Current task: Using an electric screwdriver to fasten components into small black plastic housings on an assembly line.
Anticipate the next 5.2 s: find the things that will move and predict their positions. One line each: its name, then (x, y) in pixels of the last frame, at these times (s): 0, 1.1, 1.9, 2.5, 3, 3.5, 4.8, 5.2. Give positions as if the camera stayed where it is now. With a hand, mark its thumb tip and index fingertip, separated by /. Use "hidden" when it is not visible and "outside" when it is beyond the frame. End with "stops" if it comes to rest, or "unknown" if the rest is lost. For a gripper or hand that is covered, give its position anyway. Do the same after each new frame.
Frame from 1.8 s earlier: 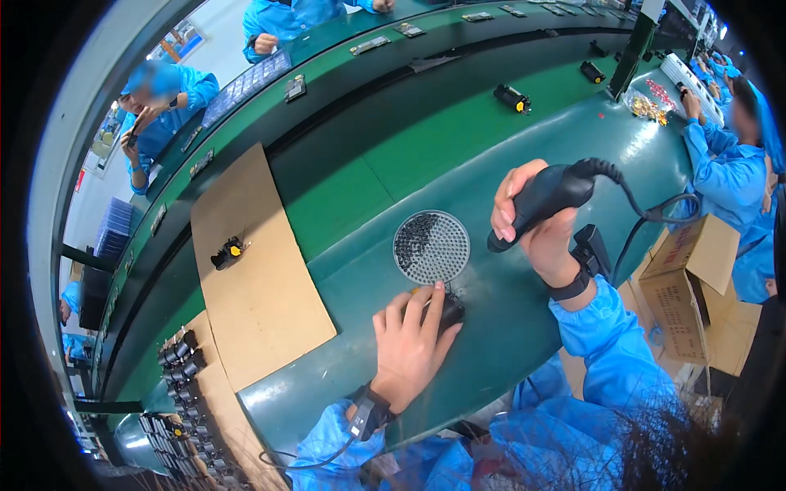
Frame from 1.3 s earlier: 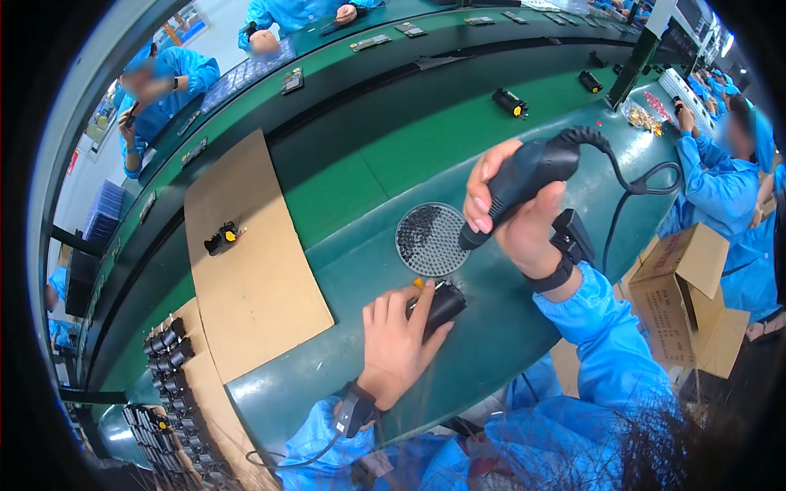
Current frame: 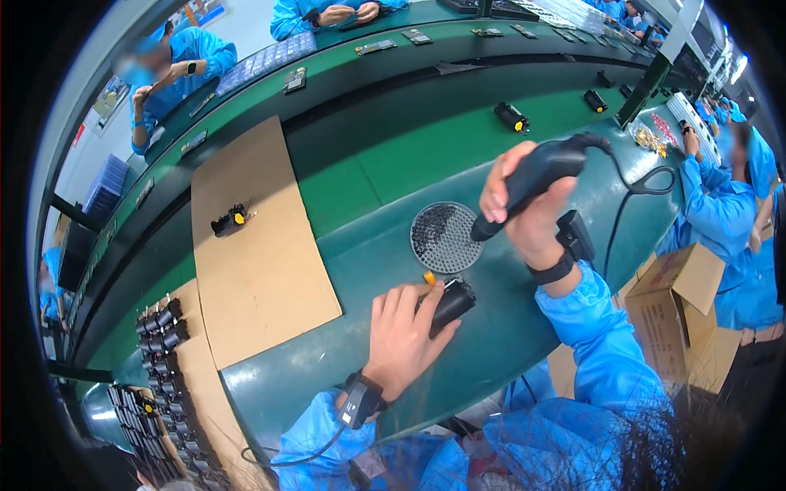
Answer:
black electric screwdriver: (531, 180) (510, 252) (495, 255) (537, 204) hidden hidden (507, 270) (490, 276)
right hand: (586, 185)/(507, 169) (578, 293)/(474, 252) (533, 302)/(452, 258) (608, 221)/(506, 186) unknown

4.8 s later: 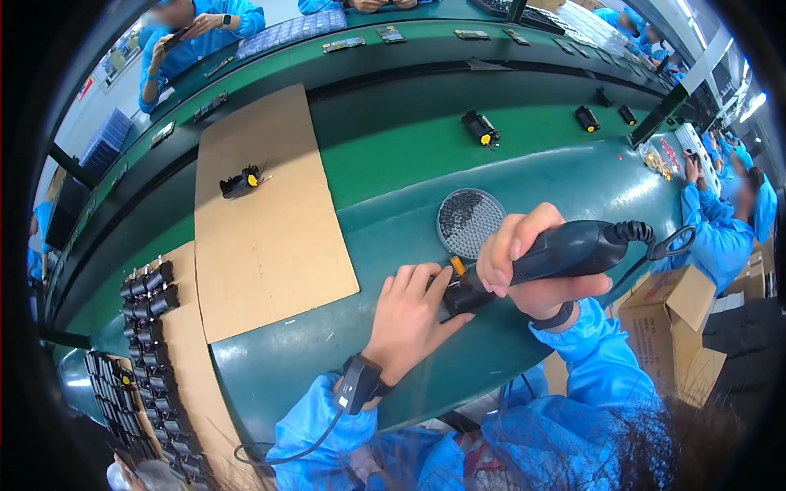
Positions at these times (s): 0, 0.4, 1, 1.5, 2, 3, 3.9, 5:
black electric screwdriver: (555, 253) (539, 257) (525, 259) (598, 201) (576, 206) (580, 206) (579, 193) (581, 194)
black plastic housing with yellow gear: (463, 292) (460, 294) (460, 295) (429, 304) (296, 299) (162, 280) hidden hidden
black plastic housing with yellow gear: (480, 128) (480, 128) (480, 128) (480, 128) (480, 128) (480, 128) (504, 118) (526, 180)
left hand: (464, 318)/(452, 271) (463, 316)/(451, 275) (462, 315)/(451, 277) (434, 330)/(423, 284) (315, 325)/(307, 288) (177, 285)/(153, 260) (412, 163)/(424, 123) (408, 236)/(404, 190)
right hand: (624, 294)/(521, 240) (603, 302)/(503, 247) (575, 304)/(477, 261) (647, 203)/(593, 176) (619, 196)/(571, 184) (621, 198)/(572, 186) (606, 190)/(556, 179) (607, 189)/(560, 181)

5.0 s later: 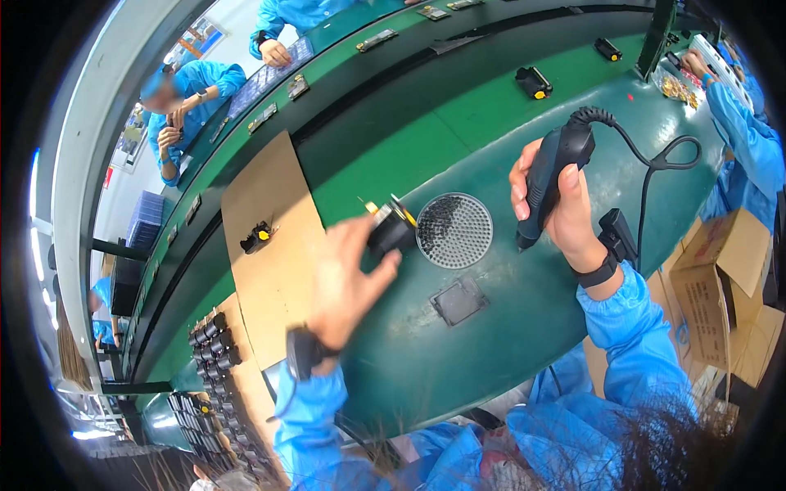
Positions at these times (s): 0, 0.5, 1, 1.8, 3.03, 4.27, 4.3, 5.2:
black electric screwdriver: (548, 178) (545, 177) (508, 170) (491, 171) (483, 264) (485, 274) (485, 274) (482, 260)
black plastic housing with yellow gear: (388, 232) (456, 303) (440, 306) (436, 308) (429, 312) hidden hidden hidden
left hand: (391, 258)/(373, 219) (455, 328)/(446, 286) stops
right hand: (577, 164)/(523, 166) (567, 166)/(517, 164) (581, 173)/(479, 158) (528, 185)/(463, 167) (575, 318)/(455, 253) (574, 338)/(453, 266) (574, 338)/(453, 266) (547, 309)/(456, 258)

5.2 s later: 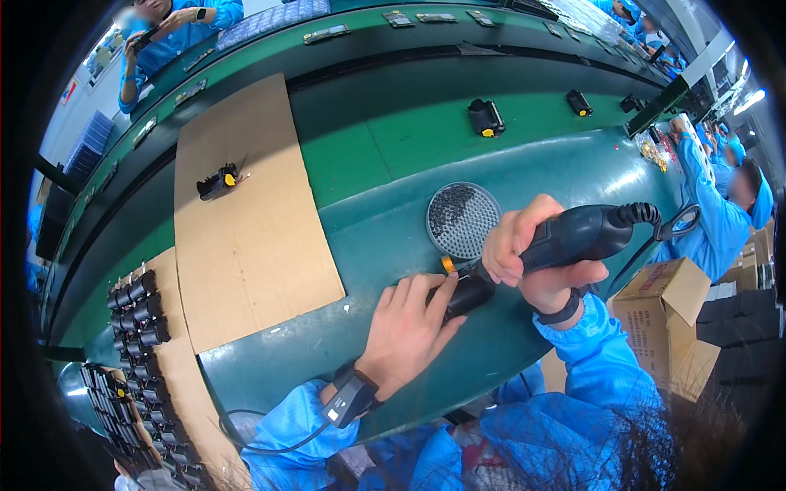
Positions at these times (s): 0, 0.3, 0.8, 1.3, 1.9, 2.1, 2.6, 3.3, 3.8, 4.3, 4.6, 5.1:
black electric screwdriver: (559, 241) (559, 233) (562, 178) (559, 175) (571, 236) (562, 261) (544, 261) (583, 216) (576, 201) (571, 199) (572, 200) (577, 197)
black plastic housing with yellow gear: hidden (465, 293) (465, 294) (464, 293) (460, 293) (460, 294) (457, 294) (458, 295) (286, 323) (175, 384) (168, 364) hidden
right hand: (619, 284)/(520, 237) (624, 277)/(522, 237) (630, 195)/(553, 155) (609, 194)/(534, 157) (664, 256)/(567, 209) (640, 308)/(536, 252) (615, 312)/(510, 255) (668, 232)/(587, 189) (620, 199)/(563, 177) stops

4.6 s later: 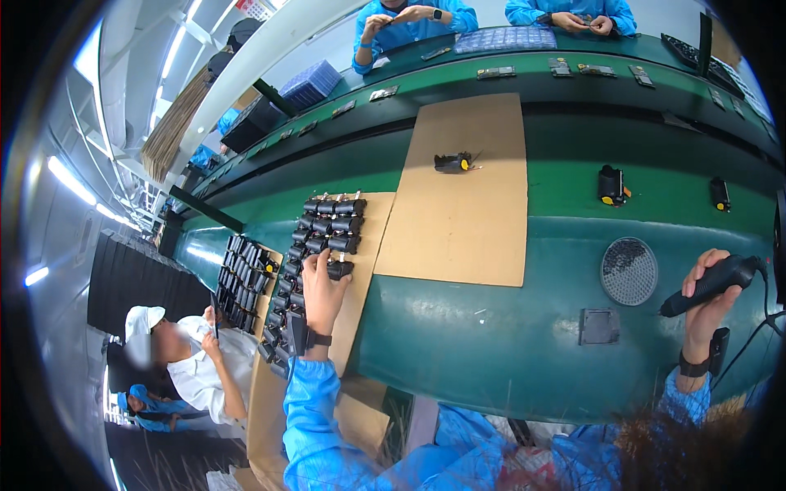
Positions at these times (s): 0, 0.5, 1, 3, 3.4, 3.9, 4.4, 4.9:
black electric screwdriver: (710, 285) (713, 281) (712, 273) (703, 248) (700, 248) (707, 288) (682, 303) (677, 297)
black plastic housing with yellow gear: (612, 185) (612, 185) (635, 185) (614, 318) (614, 319) (608, 316) stops
left hand: (347, 280)/(328, 252) (423, 206)/(420, 177) (573, 187)/(612, 178) (583, 349)/(603, 313) stops
right hand: (740, 292)/(709, 264) (736, 293)/(708, 260) (734, 277)/(702, 252) (724, 268)/(680, 236) (714, 271)/(673, 238) (746, 326)/(692, 272) (705, 356)/(656, 291) (697, 341)/(645, 292)

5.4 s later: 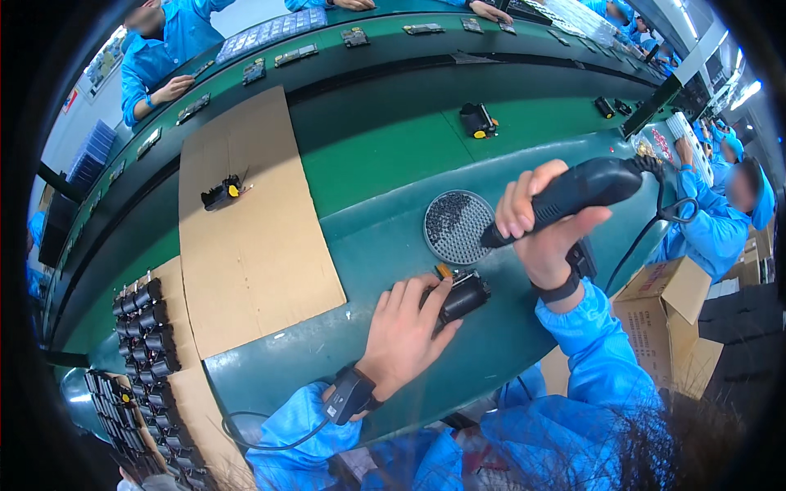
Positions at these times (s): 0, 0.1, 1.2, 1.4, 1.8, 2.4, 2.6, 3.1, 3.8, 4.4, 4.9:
black electric screwdriver: (564, 199) (554, 190) (563, 229) (546, 255) (529, 262) (521, 258) (552, 230) (574, 209) (566, 207) (566, 207) (559, 195)
black plastic housing with yellow gear: (461, 296) (461, 295) (458, 294) (456, 296) (453, 297) (454, 298) (459, 293) (321, 351) (189, 407) hidden hidden
left hand: (453, 323)/(446, 283) (454, 322)/(447, 283) (452, 322)/(442, 277) (454, 323)/(445, 277) (455, 323)/(446, 282) (456, 323)/(445, 286) (454, 323)/(445, 281) (344, 371)/(319, 334) (201, 406)/(163, 389) (211, 334)/(181, 306) (371, 156)/(406, 131)
right hand: (615, 220)/(531, 186) (605, 211)/(525, 179) (631, 255)/(530, 218) (606, 293)/(504, 252) (586, 304)/(483, 258) (571, 296)/(470, 268) (614, 255)/(519, 219) (585, 200)/(559, 197) (572, 196)/(551, 198) (545, 208)/(537, 201) (534, 198)/(533, 205)

